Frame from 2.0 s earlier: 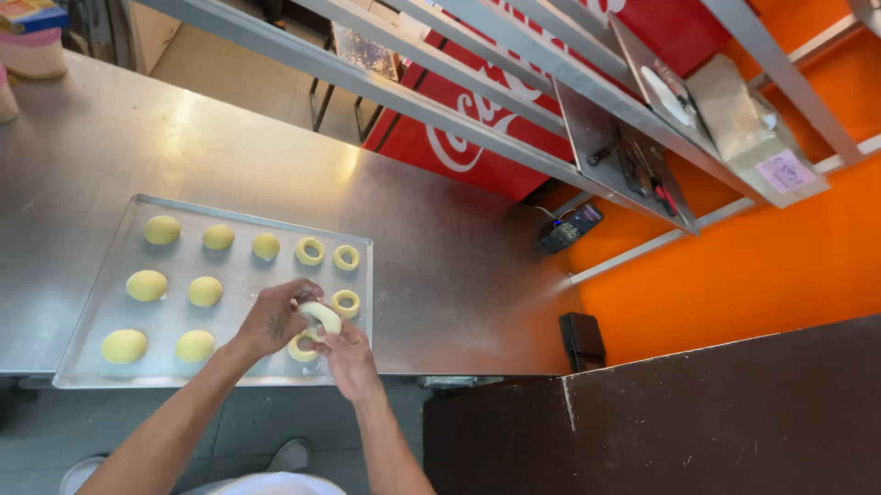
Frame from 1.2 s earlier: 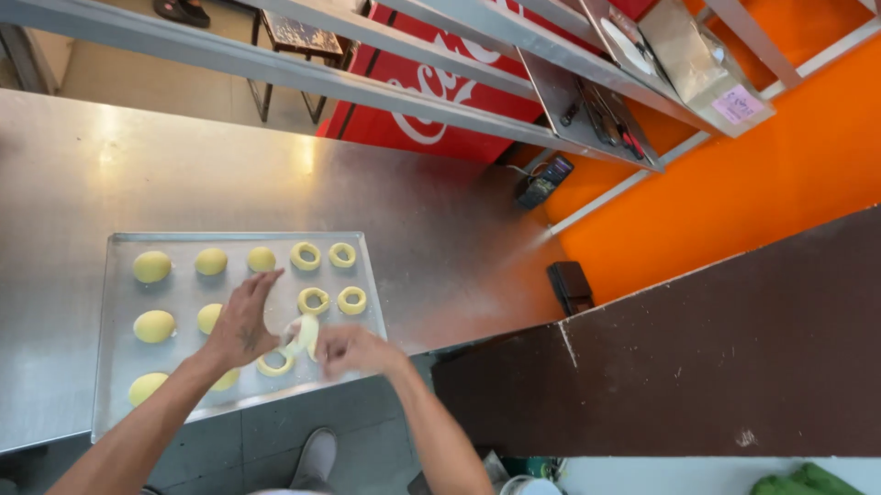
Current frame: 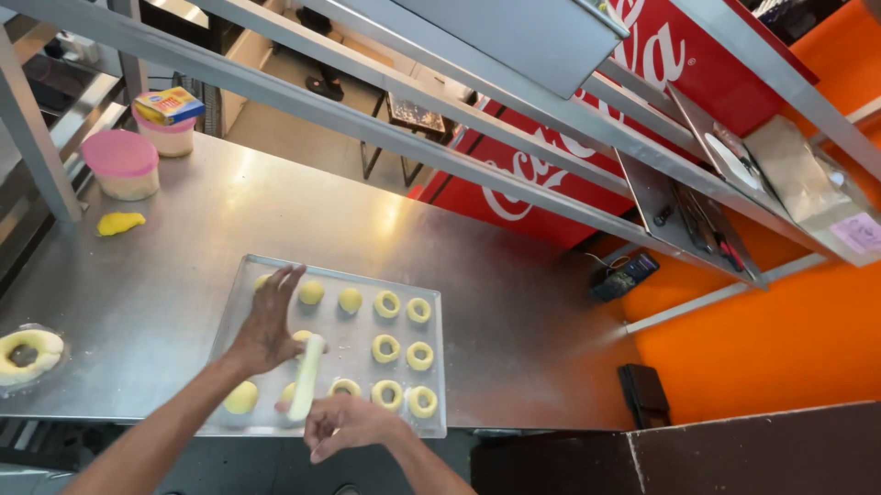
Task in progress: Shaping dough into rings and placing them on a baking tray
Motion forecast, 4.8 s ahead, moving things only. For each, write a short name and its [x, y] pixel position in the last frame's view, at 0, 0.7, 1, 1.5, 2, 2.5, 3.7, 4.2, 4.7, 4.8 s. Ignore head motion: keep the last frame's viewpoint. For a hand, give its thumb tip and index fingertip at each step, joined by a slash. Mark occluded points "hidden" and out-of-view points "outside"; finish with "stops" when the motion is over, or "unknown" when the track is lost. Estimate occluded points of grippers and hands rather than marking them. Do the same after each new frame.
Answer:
pale yellow dough piece: [307, 377] [295, 363] [342, 343] [369, 336] [358, 336] [352, 335] [346, 329] stops
left hand: [326, 352]/[301, 269] [291, 354]/[308, 283] [328, 328]/[354, 294] [358, 337]/[378, 315] [351, 322]/[361, 320] [340, 357]/[343, 345] [332, 342]/[309, 322] [336, 331]/[311, 314] [327, 301]/[324, 281] [340, 304]/[345, 276]
right hand: [311, 455]/[310, 442] [293, 423]/[296, 405] [349, 411]/[351, 401] [443, 348]/[446, 327] [419, 365]/[425, 351] [398, 327]/[399, 309] [360, 306]/[354, 290] [371, 299]/[355, 286] [350, 288]/[354, 289] [362, 288]/[356, 287]

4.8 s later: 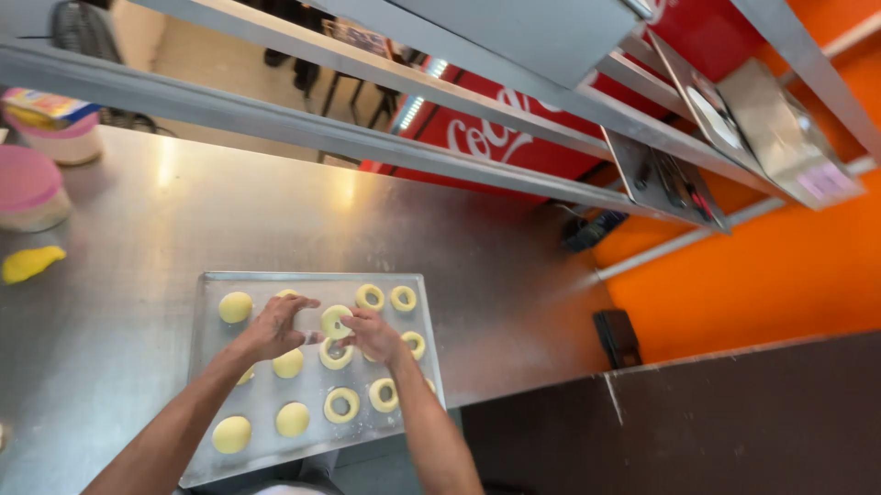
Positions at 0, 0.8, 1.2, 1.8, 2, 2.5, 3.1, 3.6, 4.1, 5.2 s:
pale yellow dough piece: [337, 322] [396, 336] [383, 337] [399, 375] [408, 377] [390, 376] [370, 362] [328, 385] [308, 384] [253, 425]
left hand: [318, 341]/[317, 304] [391, 342]/[391, 325] [381, 342]/[384, 328] [389, 382]/[400, 360] [403, 374]/[431, 345] [381, 370]/[393, 361] [357, 366]/[373, 320] [338, 368]/[320, 295] [311, 409]/[289, 337] [288, 405]/[280, 302]
right hand: [340, 318]/[333, 317] [405, 346]/[408, 344] [388, 356]/[391, 349] [391, 400]/[399, 380] [387, 416]/[394, 379] [397, 374]/[393, 384] [360, 396]/[360, 346] [340, 471]/[305, 412] [327, 416]/[292, 364] outside

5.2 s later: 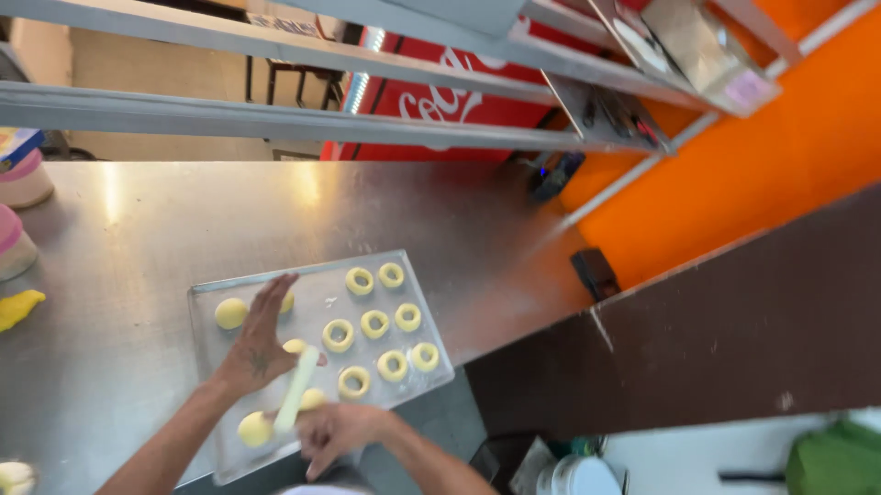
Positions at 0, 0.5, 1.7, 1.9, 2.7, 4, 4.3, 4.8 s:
pale yellow dough piece: [297, 388] [341, 346] [326, 287] [328, 282] [320, 294] stops
pale yellow dough piece: [285, 302] [285, 302] [285, 302] [285, 302] [285, 302] [285, 302] [263, 300] [272, 310]
left hand: [324, 365]/[295, 277] [355, 373]/[309, 307] [323, 277]/[329, 270] [333, 285]/[329, 268] [234, 337]/[223, 316] [197, 394]/[186, 374] [198, 392]/[184, 370] [232, 351]/[222, 320]
right hand: [312, 477]/[317, 456] [379, 350]/[383, 336] [478, 335]/[479, 321] [480, 335]/[479, 323] [398, 331]/[392, 312] [282, 321]/[271, 304] [291, 321]/[262, 300] [269, 312]/[268, 313]

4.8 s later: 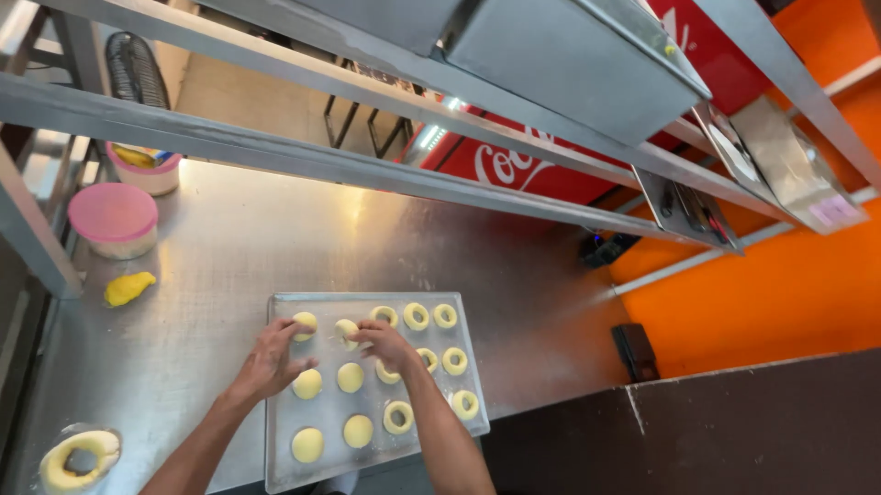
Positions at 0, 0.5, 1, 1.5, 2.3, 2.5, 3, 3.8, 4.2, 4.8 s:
pale yellow dough piece: [347, 331] [411, 363] [448, 384] [435, 391] [402, 417] [413, 412] [426, 415] [391, 431] [344, 459] [321, 467]
left hand: [315, 366]/[312, 335] [421, 378]/[419, 369] [448, 399]/[455, 359] [427, 403]/[433, 388] [389, 418]/[395, 408] [401, 422]/[418, 406] [420, 429]/[424, 377] [399, 429]/[378, 371] [343, 436]/[334, 373] [313, 433]/[320, 366]
right hand: [350, 335]/[348, 335] [432, 366]/[420, 357] [473, 409]/[459, 387] [455, 414]/[455, 408] [414, 440]/[410, 443] [426, 433]/[410, 425] [445, 462]/[423, 398] [409, 472]/[400, 452] outside/[323, 479] outside

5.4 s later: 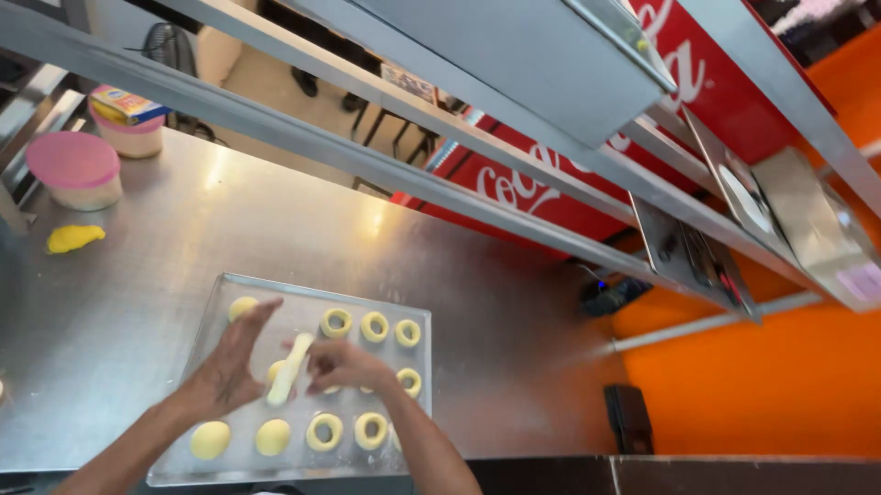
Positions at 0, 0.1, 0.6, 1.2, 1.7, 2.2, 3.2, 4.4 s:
pale yellow dough piece: [289, 368] [281, 369] [304, 305] [301, 311] [298, 310] [282, 310] stops
pale yellow dough piece: [242, 309] [242, 309] [242, 309] [242, 309] [242, 309] [242, 309] [231, 313] [252, 351]
left hand: [295, 401]/[278, 303] [300, 347]/[283, 278] [312, 324]/[323, 301] [302, 299]/[309, 294] [291, 328]/[289, 314] [197, 359]/[200, 327] [178, 371]/[184, 331] [249, 365]/[252, 340]
right hand: [309, 393]/[285, 351] [298, 448]/[298, 429] [390, 397]/[409, 376] [429, 388]/[436, 371] [388, 396]/[397, 377] [252, 341]/[249, 315] [243, 326]/[227, 310] [246, 360]/[235, 347]

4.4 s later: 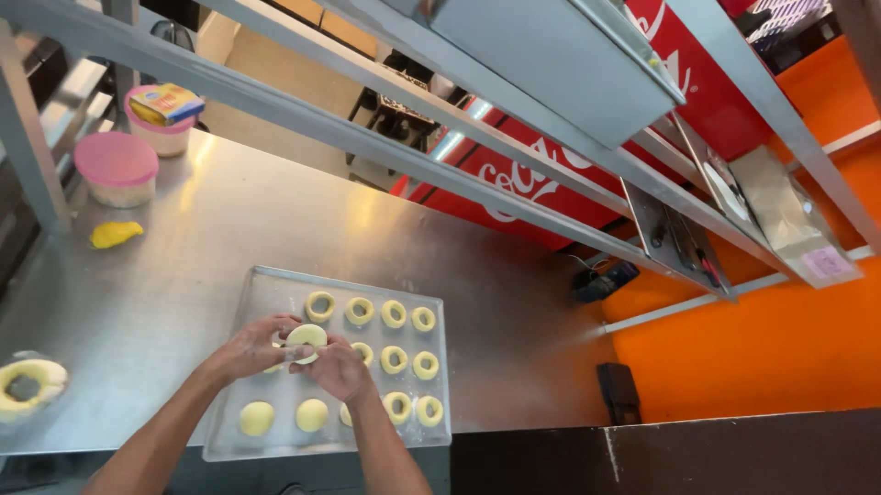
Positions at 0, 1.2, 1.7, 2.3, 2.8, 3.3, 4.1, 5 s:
pale yellow dough piece: [306, 342] [364, 380] [329, 398] [376, 394] [366, 396] [369, 435] [301, 414] [299, 403]
left hand: [310, 355]/[308, 332] [359, 385]/[363, 367] [311, 403]/[329, 385] [368, 397]/[371, 381] [354, 401]/[366, 393] [355, 435]/[372, 423] [297, 396]/[289, 335] [304, 411]/[316, 331]
right hand: [313, 349]/[303, 338] [377, 407]/[372, 391] [319, 422]/[322, 425] [384, 434]/[377, 395] [376, 427]/[365, 415] [371, 463]/[372, 431] outside/[315, 473] [294, 470]/[298, 450]

